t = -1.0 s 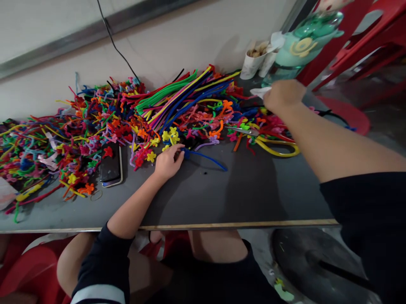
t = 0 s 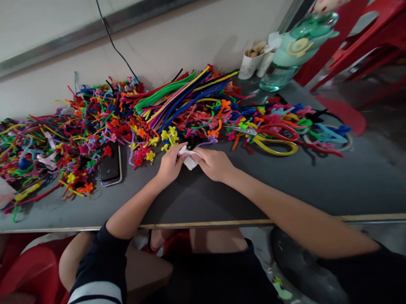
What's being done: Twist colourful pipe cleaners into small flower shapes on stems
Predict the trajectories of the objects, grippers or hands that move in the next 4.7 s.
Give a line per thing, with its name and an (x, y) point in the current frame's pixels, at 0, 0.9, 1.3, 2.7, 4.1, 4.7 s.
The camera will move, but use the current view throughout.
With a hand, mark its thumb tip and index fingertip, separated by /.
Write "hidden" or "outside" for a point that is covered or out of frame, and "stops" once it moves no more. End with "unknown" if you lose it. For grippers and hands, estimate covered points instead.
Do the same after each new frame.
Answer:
white tissue: (188, 157) (185, 156) (190, 158) (197, 152) (251, 94) (255, 98)
left hand: (187, 153)/(188, 144) (180, 155)/(182, 146) (180, 161)/(186, 163) (188, 158)/(191, 154) (182, 154)/(181, 145) (183, 155)/(183, 145)
right hand: (193, 155)/(192, 157) (193, 153)/(191, 149) (201, 151)/(197, 151) (193, 148)/(192, 149) (249, 91)/(256, 91) (192, 151)/(189, 151)

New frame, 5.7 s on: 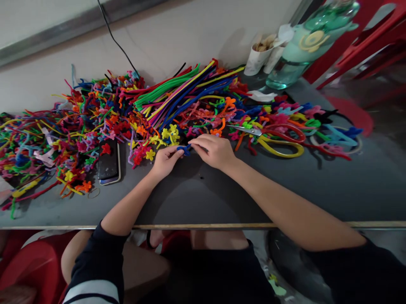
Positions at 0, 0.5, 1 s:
blue pipe cleaner flower: (185, 149) (182, 151) (184, 158)
right hand: (192, 145)/(187, 145) (189, 151)/(184, 150) (190, 153)/(178, 151)

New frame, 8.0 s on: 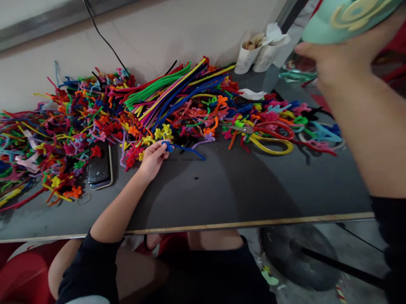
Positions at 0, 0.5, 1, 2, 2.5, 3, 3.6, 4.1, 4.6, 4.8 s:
blue pipe cleaner flower: (171, 148) (173, 149) (181, 152) (181, 153) (186, 153) (185, 153) (179, 150) (179, 151) (182, 150) (185, 151)
scissors with yellow and red handles: (255, 133) (255, 133) (255, 133) (255, 133) (253, 135) (234, 144) (205, 159) (203, 160) (232, 134) (247, 135)
left hand: (166, 144)/(169, 141) (170, 146)/(173, 144) (177, 150)/(178, 147) (180, 152)/(179, 149) (183, 155)/(182, 149) (182, 153)/(180, 152) (178, 149)/(175, 151) (180, 150)/(176, 152) (178, 150)/(176, 149) (183, 155)/(180, 153)

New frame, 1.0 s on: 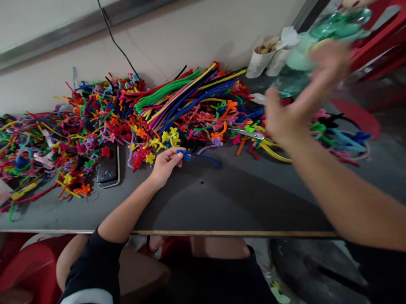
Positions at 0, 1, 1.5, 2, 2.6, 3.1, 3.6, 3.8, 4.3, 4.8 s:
blue pipe cleaner flower: (188, 155) (188, 156) (193, 156) (192, 156) (186, 153) (186, 154) (188, 153) (192, 155) (193, 146) (203, 158)
scissors with yellow and red handles: (264, 138) (264, 138) (263, 140) (242, 149) (212, 163) (209, 164) (241, 139) (257, 141) stops
left hand: (183, 153)/(185, 150) (187, 155)/(185, 152) (189, 158)/(189, 152) (189, 156)/(186, 155) (185, 152)/(182, 154) (186, 154)/(182, 155) (185, 153)/(183, 152) (189, 158)/(186, 156) (191, 146)/(189, 146) (203, 162)/(202, 158)

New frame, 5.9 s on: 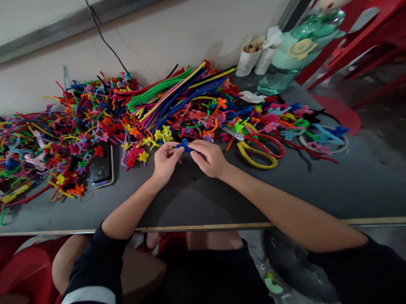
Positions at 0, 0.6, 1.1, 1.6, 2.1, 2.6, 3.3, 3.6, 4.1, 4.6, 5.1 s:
blue pipe cleaner flower: (185, 146) (188, 159) (191, 157) (189, 151) (190, 151) (192, 160) (192, 151) (191, 150) (185, 149) stops
left hand: (186, 147)/(179, 147) (181, 157)/(188, 154) (187, 160)/(186, 162) (187, 150)/(184, 156) (186, 147)/(186, 153) (184, 160)/(186, 160) (186, 151)/(186, 154) (185, 151)/(187, 149) (184, 146)/(186, 148) (187, 152)/(186, 152) (183, 147)/(181, 153)
right hand: (191, 151)/(181, 149) (188, 156)/(189, 161) (191, 157)/(190, 159) (189, 152)/(189, 153) (189, 152)/(190, 154) (190, 162)/(192, 163) (190, 153)/(191, 154) (187, 152)/(188, 155) (187, 149)/(187, 153) (187, 150)/(188, 155) (185, 153)/(184, 152)

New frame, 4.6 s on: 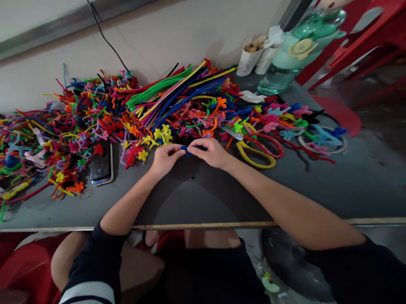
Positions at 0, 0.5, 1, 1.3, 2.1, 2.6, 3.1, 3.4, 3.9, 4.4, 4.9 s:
left hand: (186, 151)/(185, 151) (182, 146)/(180, 152) (186, 149)/(185, 148) (182, 149)/(185, 148) (180, 148)/(182, 147) (189, 154)/(188, 153) (185, 149)/(183, 149) (186, 148)/(182, 151) (179, 146)/(183, 143) (177, 156)/(187, 152) (184, 152)/(183, 156)
right hand: (186, 149)/(187, 153) (184, 151)/(183, 151) (187, 149)/(185, 150) (186, 150)/(184, 152) (198, 141)/(189, 137) (189, 148)/(187, 149) (192, 149)/(182, 148) (191, 151)/(181, 151) (187, 147)/(189, 151) (187, 155)/(191, 157) (189, 153)/(193, 154)

